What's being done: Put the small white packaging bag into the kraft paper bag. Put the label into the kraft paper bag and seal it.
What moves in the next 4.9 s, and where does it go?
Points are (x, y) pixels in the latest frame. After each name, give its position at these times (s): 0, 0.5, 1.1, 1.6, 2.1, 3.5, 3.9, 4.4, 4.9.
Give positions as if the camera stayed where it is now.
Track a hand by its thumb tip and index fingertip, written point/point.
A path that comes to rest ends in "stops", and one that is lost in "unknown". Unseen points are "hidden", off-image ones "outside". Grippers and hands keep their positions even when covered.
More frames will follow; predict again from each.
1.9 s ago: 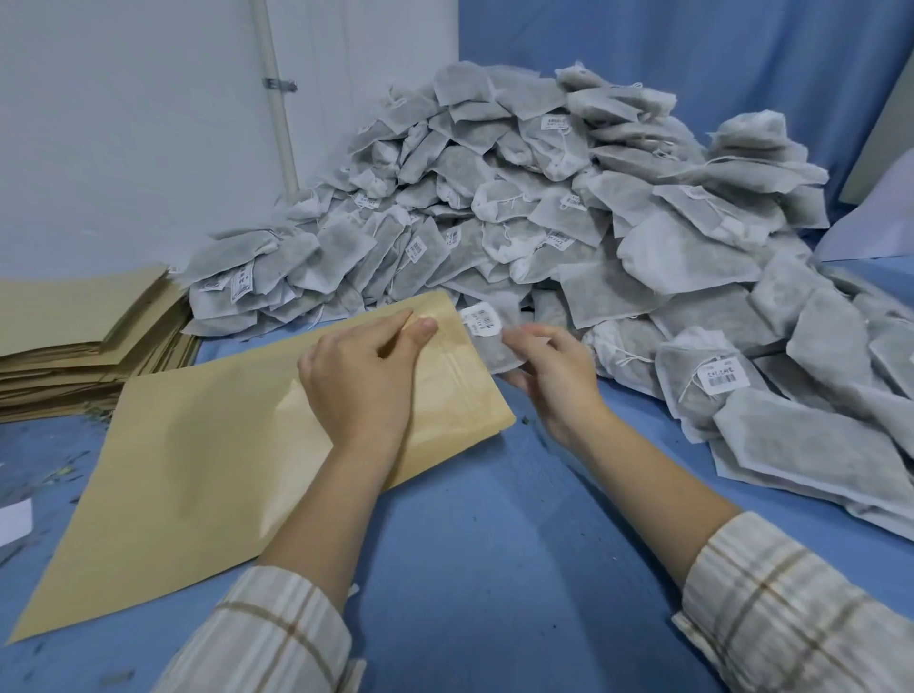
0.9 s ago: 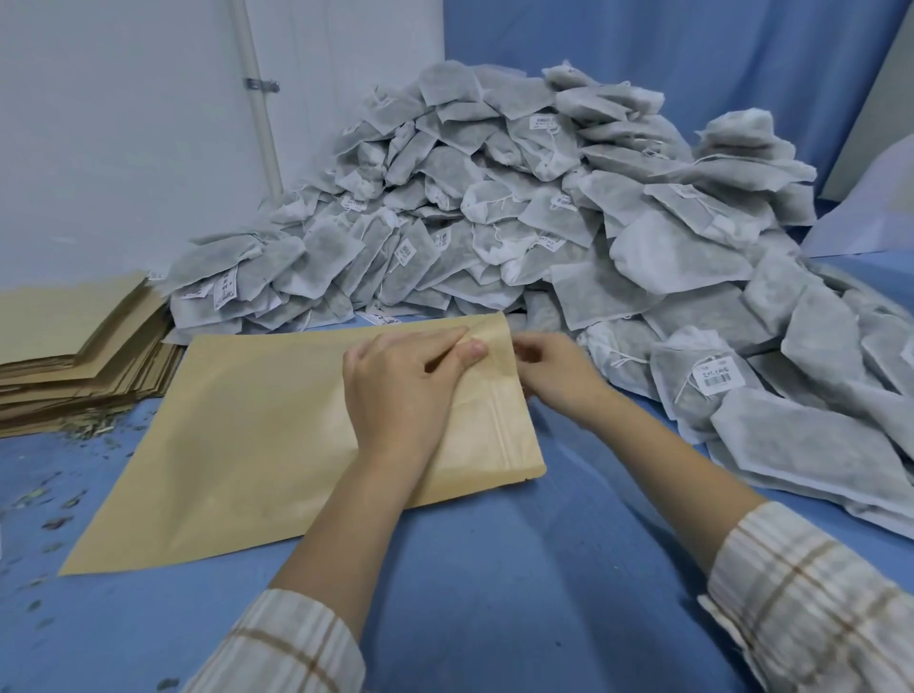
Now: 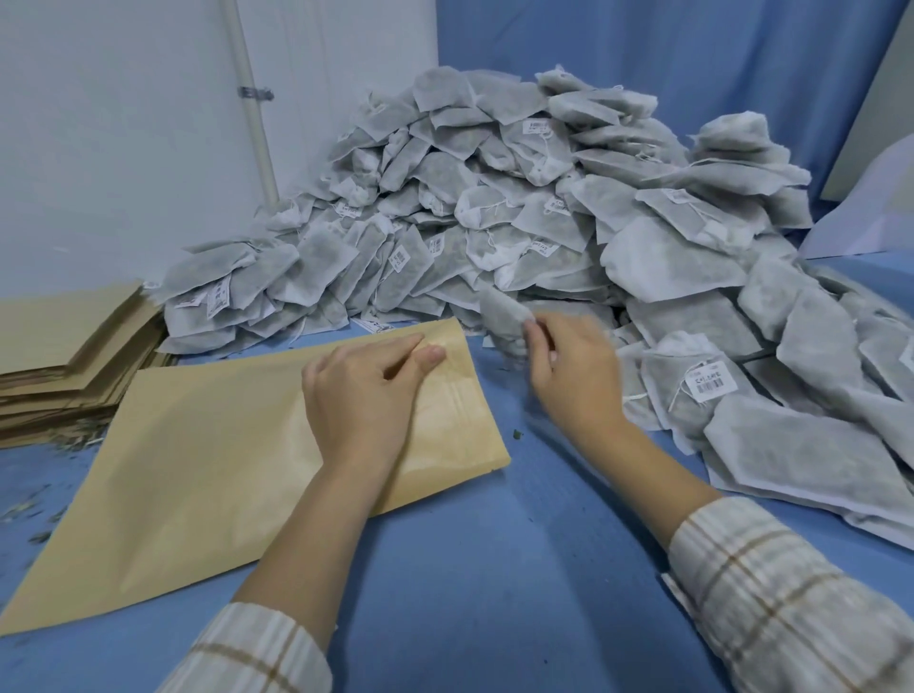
kraft paper bag with window: (264, 464) (340, 437) (268, 451) (265, 385) outside hidden hidden hidden hidden
left hand: (433, 335)/(426, 327) (500, 348)/(492, 334) (441, 323)/(436, 318) (500, 288)/(488, 279) outside outside outside outside outside
right hand: (533, 324)/(533, 338) (459, 389)/(460, 392) (451, 366)/(441, 360) (489, 322)/(474, 338) (83, 366)/(28, 393) outside outside outside outside

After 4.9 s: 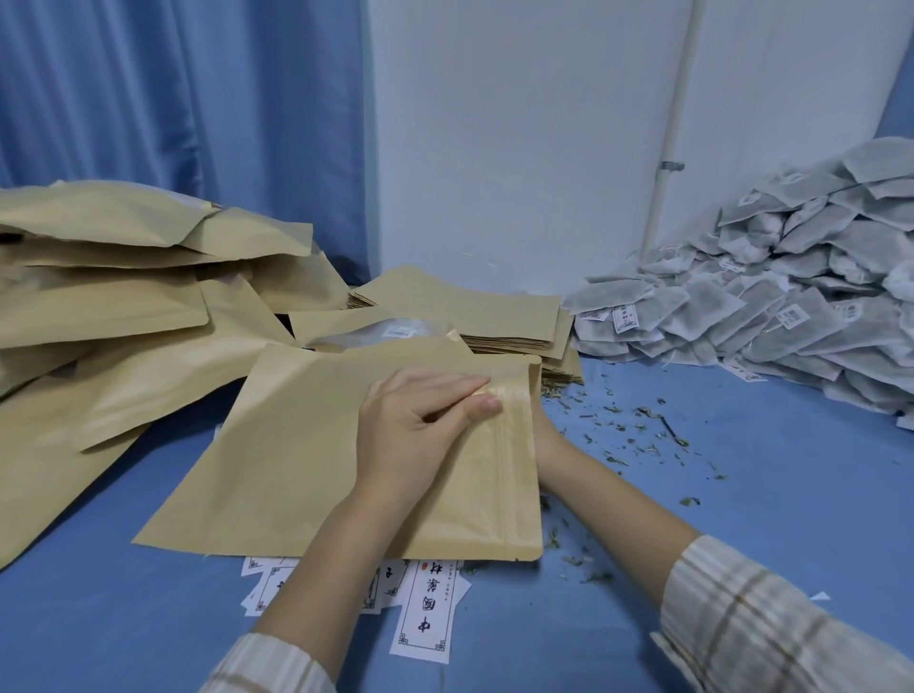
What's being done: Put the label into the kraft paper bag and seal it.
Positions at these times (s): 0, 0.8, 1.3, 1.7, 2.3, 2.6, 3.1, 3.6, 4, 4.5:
kraft paper bag with window: (350, 454) (528, 379) (683, 300) (755, 324) (785, 355) (815, 349) (764, 339) (779, 336) (787, 335) (748, 336)
left hand: (500, 393)/(497, 370) (715, 542)/(694, 324) (617, 162)/(630, 161) (645, 82)/(626, 140) (677, 151)/(665, 182) (701, 145)/(671, 204) (673, 133)/(649, 200) (692, 139)/(669, 191) (701, 163)/(697, 162) (672, 160)/(673, 166)
right hand: (478, 410)/(473, 404) (696, 335)/(685, 308) (900, 109)/(837, 173) outside/(864, 123) (847, 58)/(839, 56) (688, 141)/(754, 165) (756, 111)/(792, 173) (728, 184)/(797, 172) (737, 186)/(757, 180) (702, 163)/(719, 170)

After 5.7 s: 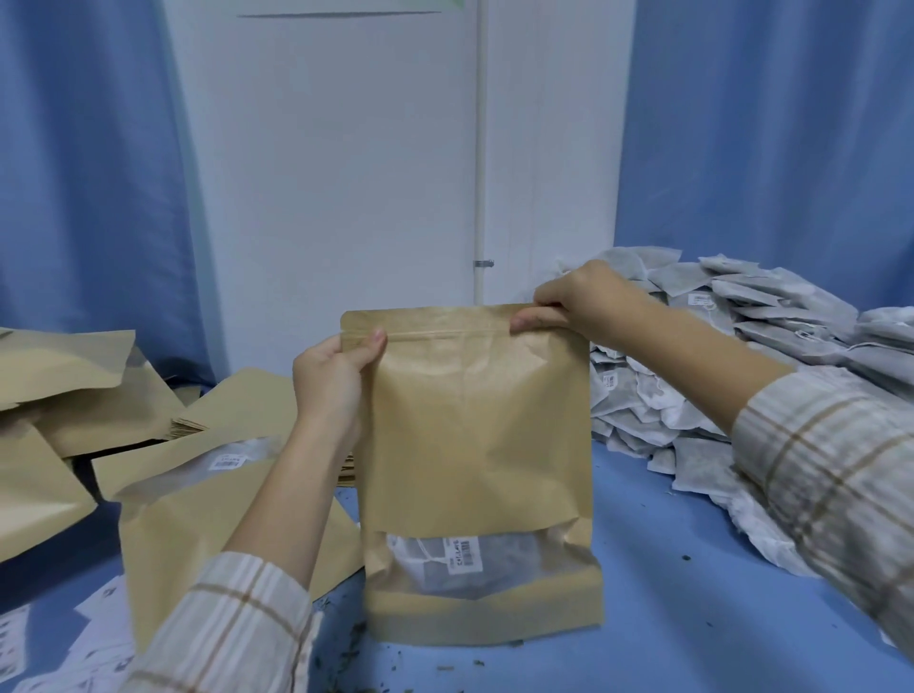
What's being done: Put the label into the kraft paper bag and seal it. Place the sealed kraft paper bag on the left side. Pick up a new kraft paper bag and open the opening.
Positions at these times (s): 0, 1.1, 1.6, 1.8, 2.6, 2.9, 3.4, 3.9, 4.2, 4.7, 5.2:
kraft paper bag with window: (476, 474) (507, 402) (498, 395) (460, 402) outside stops
kraft paper bag with window: (200, 529) (200, 529) (200, 529) (200, 529) (200, 529) (226, 547) (255, 534) outside (152, 499) stops
kraft paper bag with window: (243, 403) (243, 403) (243, 403) (243, 403) (243, 403) (243, 403) (243, 403) (243, 403) (243, 403) (263, 420) (253, 430)
left hand: (384, 331)/(386, 341) (451, 307)/(413, 292) (369, 409)/(381, 419) (367, 418)/(377, 406) (134, 444)/(166, 445) (175, 472)/(186, 470) (205, 468)/(209, 457) (48, 492)/(48, 485) (133, 483)/(141, 472) (225, 440)/(236, 457) (250, 469)/(238, 411)
right hand: (507, 322)/(568, 320) (541, 301)/(546, 302) (589, 376)/(585, 367) (554, 403)/(546, 388) (117, 433)/(148, 429) (237, 479)/(310, 461) (305, 467)/(292, 466) (68, 325)/(61, 361) (192, 456)/(235, 414) (263, 452)/(260, 449) (295, 429)/(276, 430)

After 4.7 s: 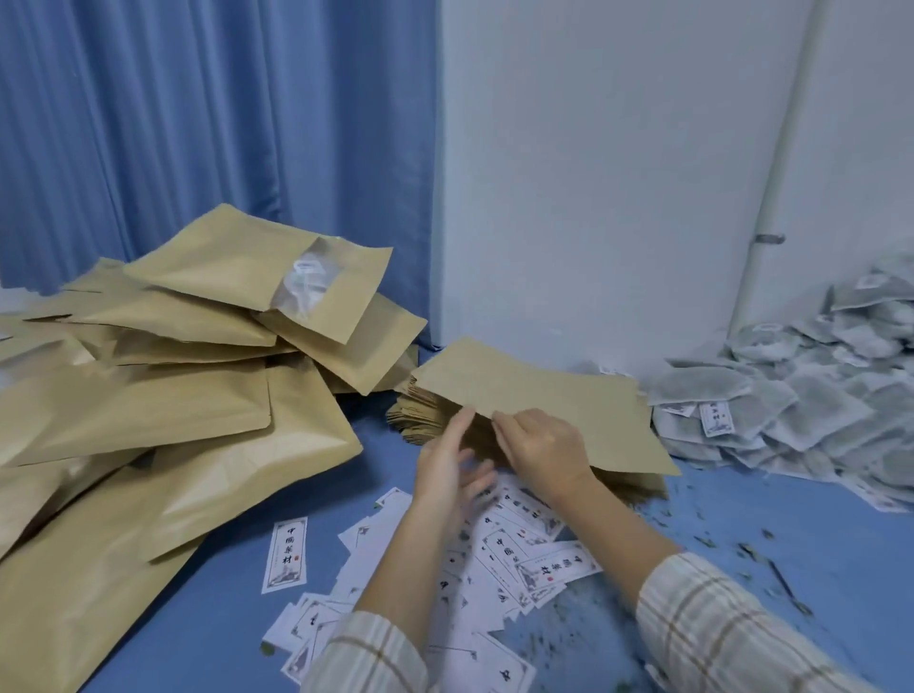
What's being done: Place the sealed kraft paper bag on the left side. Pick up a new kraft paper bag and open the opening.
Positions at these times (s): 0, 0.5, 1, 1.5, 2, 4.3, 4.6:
kraft paper bag with window: (543, 403) (569, 418) (821, 412) (847, 567) (903, 589) hidden outside
left hand: (477, 412)/(478, 431) (512, 453)/(502, 385) (666, 484)/(734, 406) outside/(898, 512) (913, 545)/outside unknown
right hand: (503, 431)/(504, 428) (571, 421)/(545, 416) (811, 398)/(789, 400) outside outside unknown

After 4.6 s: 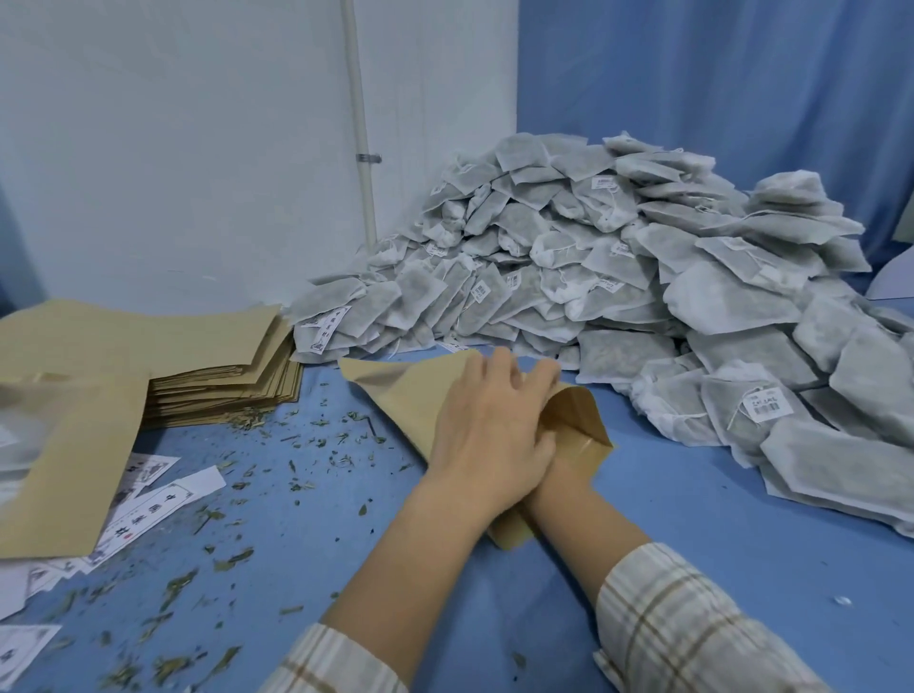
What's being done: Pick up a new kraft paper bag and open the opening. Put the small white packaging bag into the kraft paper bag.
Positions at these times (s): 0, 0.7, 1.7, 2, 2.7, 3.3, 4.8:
kraft paper bag with window: (457, 414) (414, 415) (406, 417) (448, 404) (411, 421) (406, 417) (425, 423)
small white tea sachet: (676, 400) (676, 400) (628, 364) hidden hidden hidden hidden
small white tea sachet: (626, 356) (626, 356) (626, 356) (626, 356) (615, 354) (568, 390) hidden
left hand: (549, 418)/(546, 374) (554, 348)/(547, 367) (533, 335)/(535, 344) (576, 333)/(577, 348) (542, 338)/(546, 354) (537, 333)/(540, 349) (567, 334)/(567, 354)

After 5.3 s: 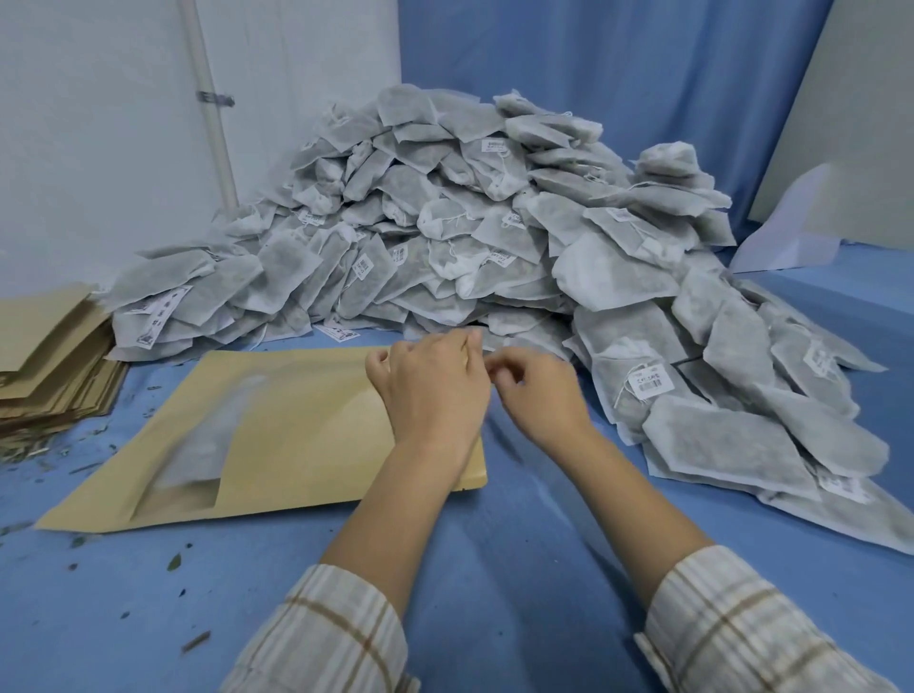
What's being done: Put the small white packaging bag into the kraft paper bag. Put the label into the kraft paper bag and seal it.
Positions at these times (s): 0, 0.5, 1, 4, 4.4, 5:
kraft paper bag with window: (278, 433) (291, 430) (282, 429) hidden outside hidden
small white tea sachet: (637, 386) (641, 389) (554, 334) hidden hidden hidden
left hand: (465, 325)/(468, 352) (471, 340)/(452, 371) (455, 332)/(444, 361) unknown
right hand: (503, 368)/(479, 372) (583, 396)/(599, 346) (571, 323)/(578, 299) unknown

